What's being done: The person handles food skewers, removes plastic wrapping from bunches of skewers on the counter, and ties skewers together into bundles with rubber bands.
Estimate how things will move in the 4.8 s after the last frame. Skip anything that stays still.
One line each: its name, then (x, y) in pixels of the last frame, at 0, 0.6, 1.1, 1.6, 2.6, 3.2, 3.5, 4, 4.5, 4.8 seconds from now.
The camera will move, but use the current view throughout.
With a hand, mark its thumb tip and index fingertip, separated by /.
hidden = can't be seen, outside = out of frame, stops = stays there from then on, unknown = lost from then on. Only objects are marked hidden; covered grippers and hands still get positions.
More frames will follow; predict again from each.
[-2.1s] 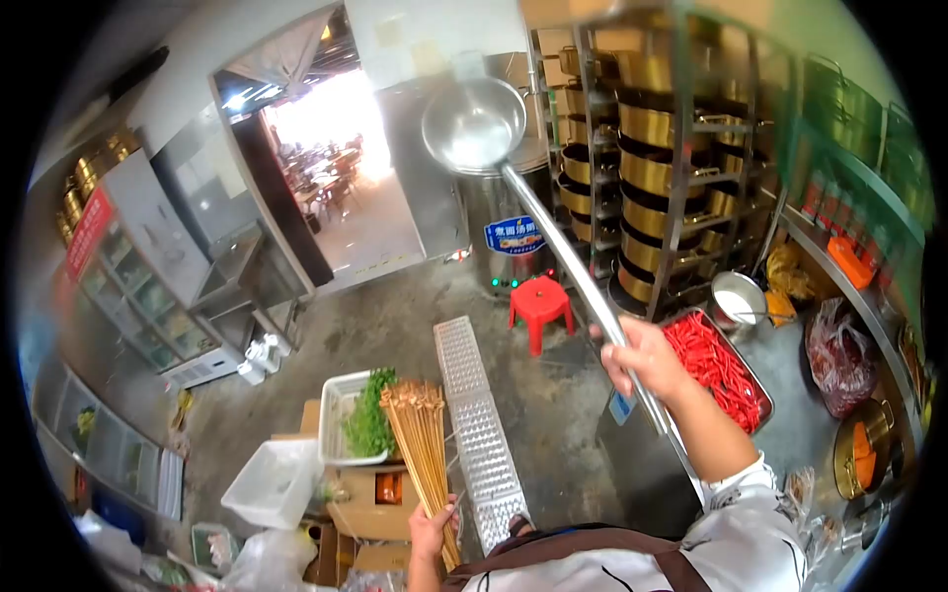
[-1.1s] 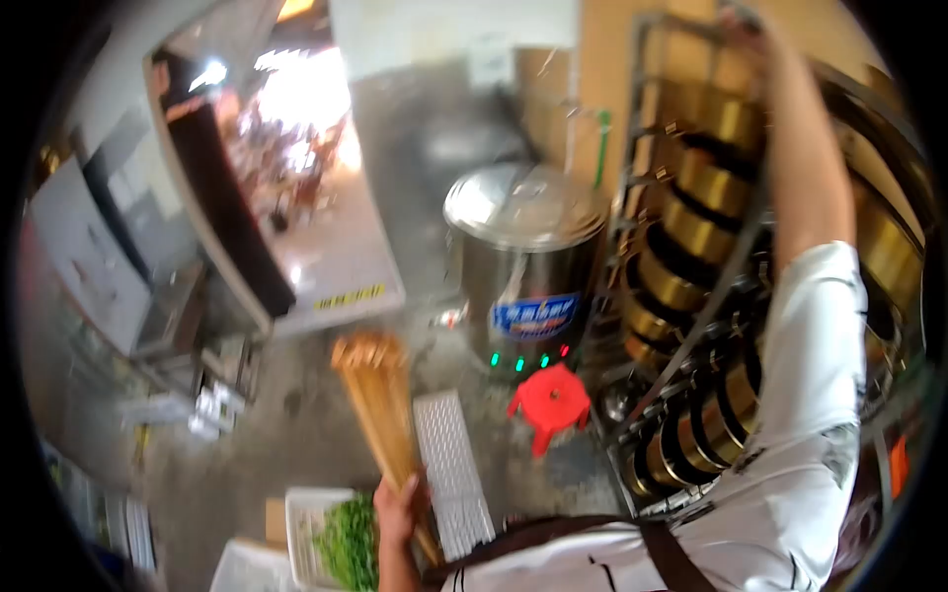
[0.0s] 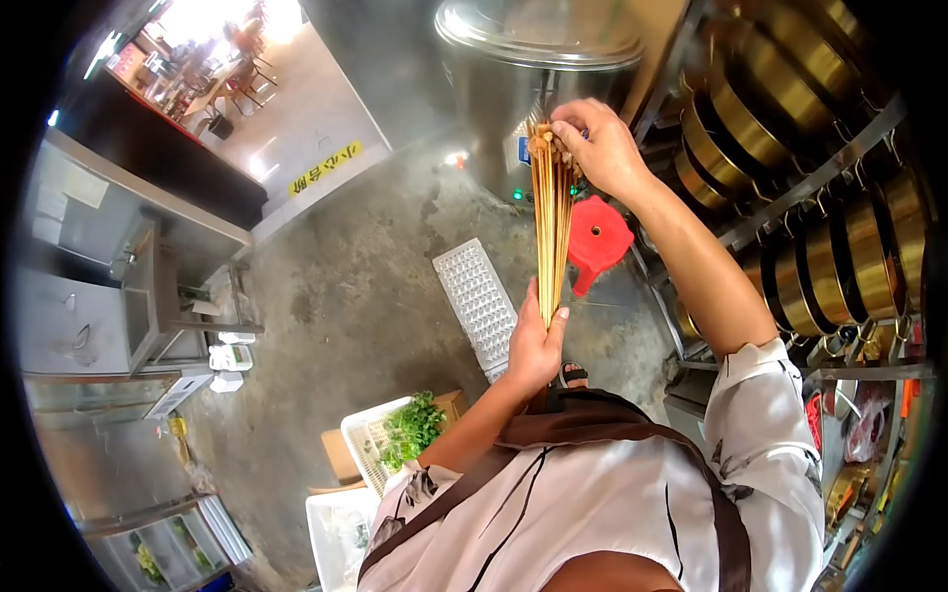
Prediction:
bunch of bamboo meat skewers: (552, 222) (568, 232) (590, 239) (608, 255) (730, 519) (713, 572) outside outside outside outside
left hand: (562, 311)/(537, 281) (569, 315)/(544, 281) (579, 325)/(579, 295) (594, 318)/(594, 317) (700, 531)/(700, 528) (705, 558)/(706, 551) outside/(690, 591) outside (791, 573)/(796, 563) (803, 569)/(802, 566)
right hand: (561, 127)/(562, 120) (571, 135)/(576, 136) (637, 163)/(640, 141) (760, 315)/(764, 301) (817, 540)/(808, 509) outside outside outside outside outside

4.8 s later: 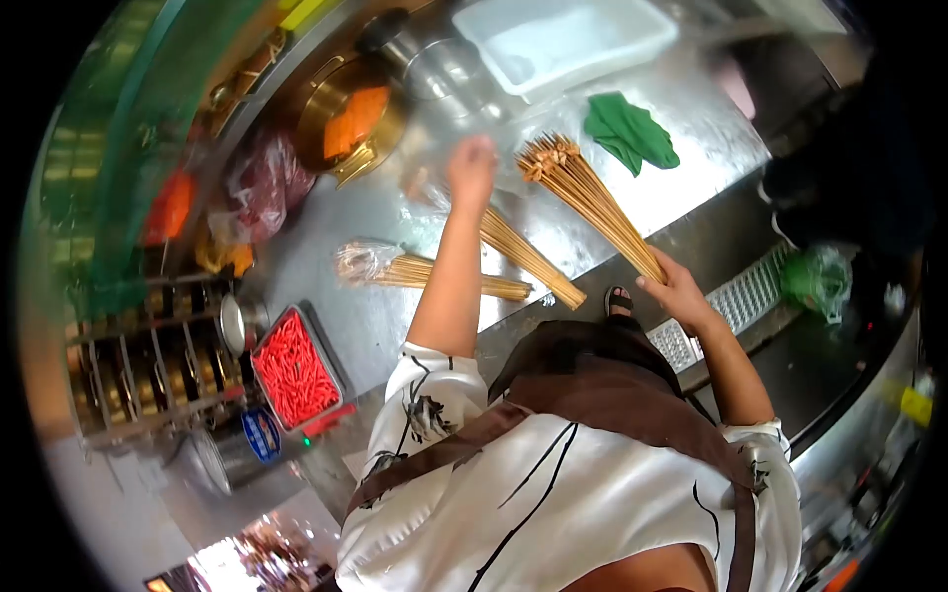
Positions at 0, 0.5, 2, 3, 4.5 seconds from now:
bunch of bamboo meat skewers: (595, 207) (592, 172) (549, 228) (547, 245) (565, 250)
clear plastic bag: (518, 141) (554, 108) (526, 152) (511, 155) (522, 153)
left hand: (490, 144)/(492, 146) (555, 185)/(526, 166) (505, 217)/(522, 212) (522, 201)/(529, 194) (555, 207)/(534, 154)
right hand: (642, 283)/(642, 254) (622, 248)/(634, 212) (592, 196)/(591, 194) (524, 199)/(520, 195) (578, 187)/(571, 169)

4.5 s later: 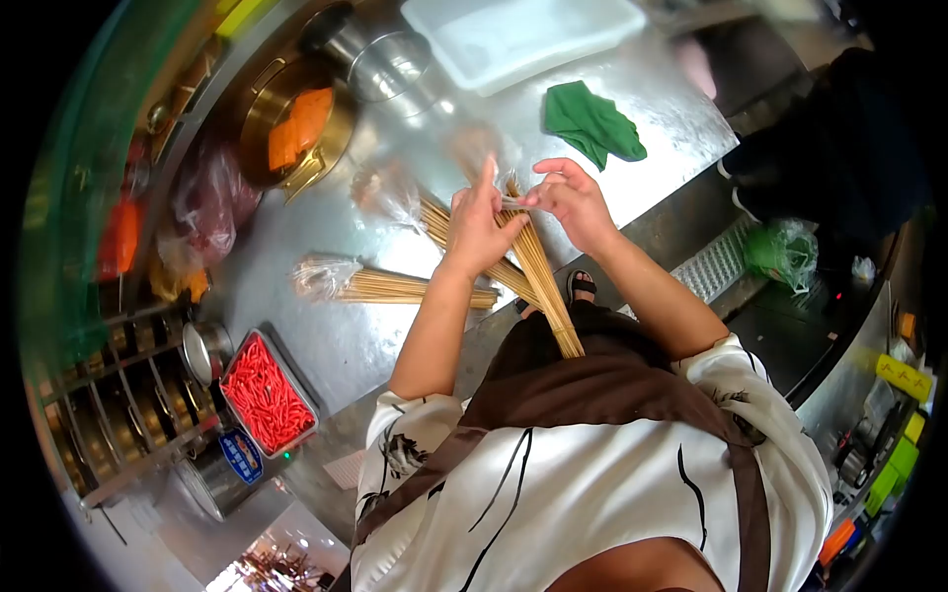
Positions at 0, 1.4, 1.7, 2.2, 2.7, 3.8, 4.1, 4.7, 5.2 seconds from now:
bunch of bamboo meat skewers: (533, 259) (520, 236) (521, 235) (520, 240) (514, 229) (452, 265) (458, 294) (418, 491) (420, 563)
plastic-wrapped bunch of skewers: (440, 226) (440, 226) (440, 226) (440, 226) (440, 226) (431, 272) (450, 308) hidden hidden
plastic-wrapped bunch of skewers: (393, 287) (393, 287) (393, 287) (393, 287) (393, 287) (423, 295) (436, 318) hidden hidden
clear plastic bag: (481, 155) (469, 136) (469, 138) (468, 136) (476, 148) (389, 199) (370, 234) (342, 500) (392, 573)
left hand: (520, 213)/(495, 158) (491, 194)/(491, 187) (491, 182)/(490, 178) (490, 189)/(486, 186) (449, 271)/(387, 271) (475, 299)/(464, 282) (489, 326)/(478, 306) (436, 492)/(429, 474) (425, 566)/(423, 550)
right hand: (545, 192)/(536, 172) (506, 175)/(484, 153) (500, 174)/(480, 151) (495, 186)/(477, 164) (507, 246)/(536, 191) (458, 276)/(462, 241) (465, 316)/(462, 266) (415, 495)/(392, 454) (383, 488)/(403, 489)

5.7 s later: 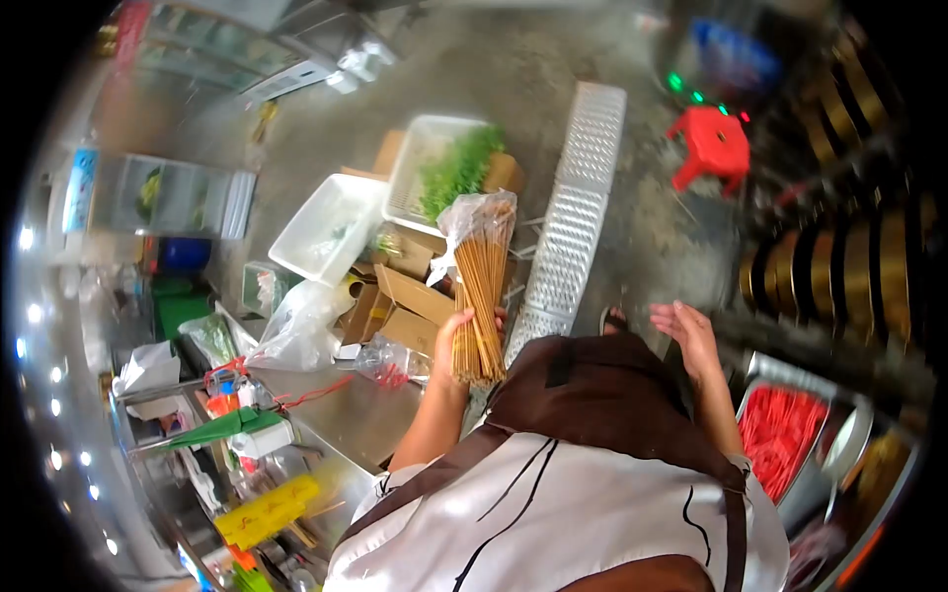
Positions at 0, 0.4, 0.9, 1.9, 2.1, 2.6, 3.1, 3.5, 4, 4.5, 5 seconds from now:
bunch of bamboo meat skewers: (478, 289) (432, 122) (385, 30) (232, 109) (218, 132) (185, 199) (169, 259) (171, 315) (166, 362) (171, 399) (179, 433)
clear plastic bag: (477, 222) (406, 76) (354, 23) (214, 122) (201, 148) (175, 215) (163, 272) (167, 327) (163, 371) (171, 408) (178, 442)
yellow rubber bands: hidden hidden hidden hidden hidden hidden hidden hidden (169, 340) (174, 379) hidden
left hand: (463, 309)/(495, 307) (433, 135)/(453, 138) (390, 28)/(406, 31) (231, 109)/(237, 105) (215, 130)/(223, 130) (184, 196)/(190, 194) (168, 255)/(173, 251) (169, 311)/(173, 308) (165, 360)/(168, 357) (170, 398)/(172, 395) (176, 429)/(179, 426)
right hand: (676, 303)/(657, 309) (584, 102)/(573, 109) outside (268, 70)/(273, 73) (254, 97)/(257, 103) (231, 169)/(237, 169) (195, 235)/(199, 235) (179, 286)/(182, 286) (167, 338)/(170, 339) (172, 378)/(174, 376) (190, 409)/(192, 409)

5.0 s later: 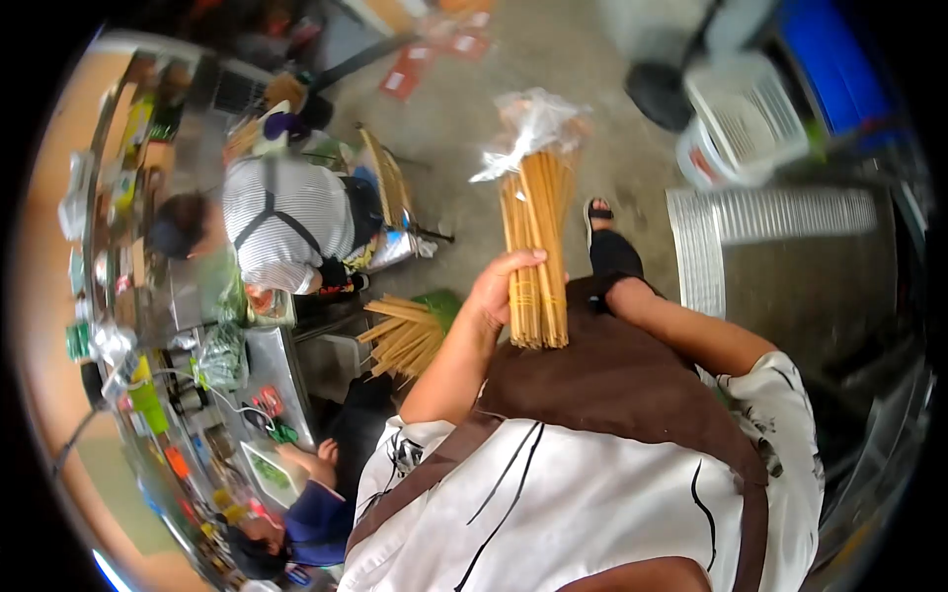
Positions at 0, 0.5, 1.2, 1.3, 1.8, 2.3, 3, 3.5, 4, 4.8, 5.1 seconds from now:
bunch of bamboo meat skewers: (536, 225) (500, 57) outside outside outside outside hidden hidden hidden hidden hidden
clear plastic bag: (536, 126) (468, 7) outside outside outside outside hidden hidden hidden hidden hidden
left hand: (548, 261)/(566, 266) (512, 63)/(530, 74) outside outside outside outside unknown
right hand: (616, 307)/(611, 304) (604, 123)/(601, 127) outside outside outside outside outside outside outside unknown

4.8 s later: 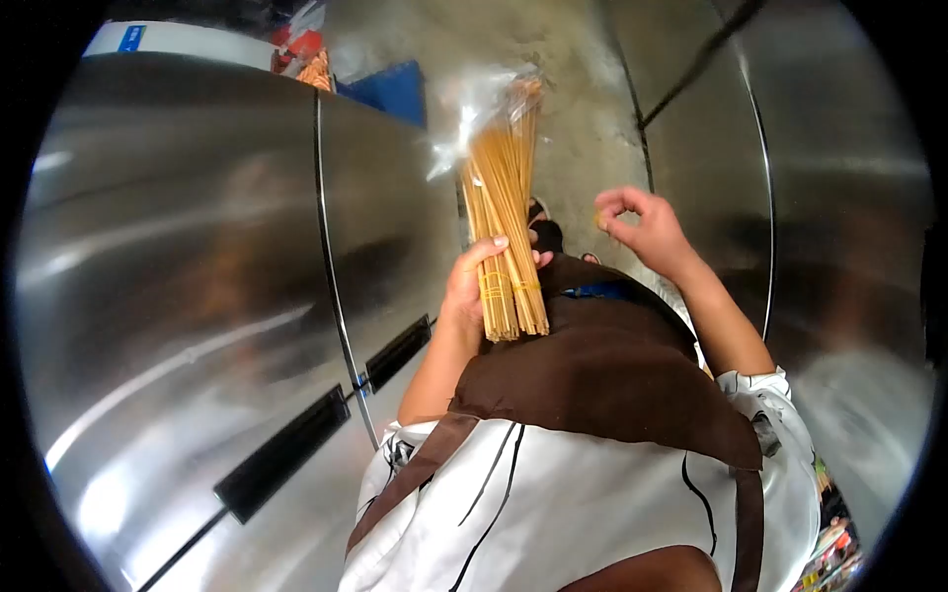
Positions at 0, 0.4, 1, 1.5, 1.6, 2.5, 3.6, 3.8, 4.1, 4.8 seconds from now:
bunch of bamboo meat skewers: (502, 210) (489, 220) (451, 264) (485, 205) (492, 198) (559, 180) (612, 198) (674, 180) (682, 198) (690, 187)
clear plastic bag: (489, 107) (468, 104) (402, 148) (478, 71) (497, 68) (657, 86) (736, 228) (799, 214) (804, 217) (792, 166)
yellow rubber bands: (600, 221) (537, 262) (552, 258) (568, 254) (565, 245) (547, 264) (522, 280) (570, 201) hidden hidden
left hand: (499, 230)/(519, 220) (489, 262)/(515, 250) (478, 268)/(504, 260) (483, 240)/(525, 235) (483, 238)/(523, 232) (521, 184)/(565, 210) (565, 198)/(585, 205) (604, 194)/(624, 198) (617, 222)/(640, 215) (623, 221)/(651, 190)
right hand: (598, 217)/(597, 205) (537, 262)/(543, 235) (533, 279)/(542, 243) (581, 257)/(598, 222) (575, 264)/(597, 230) (564, 273)/(578, 258) (536, 255)/(564, 216) (559, 164)/(593, 171) (553, 195)/(573, 185) (553, 210)/(573, 196)

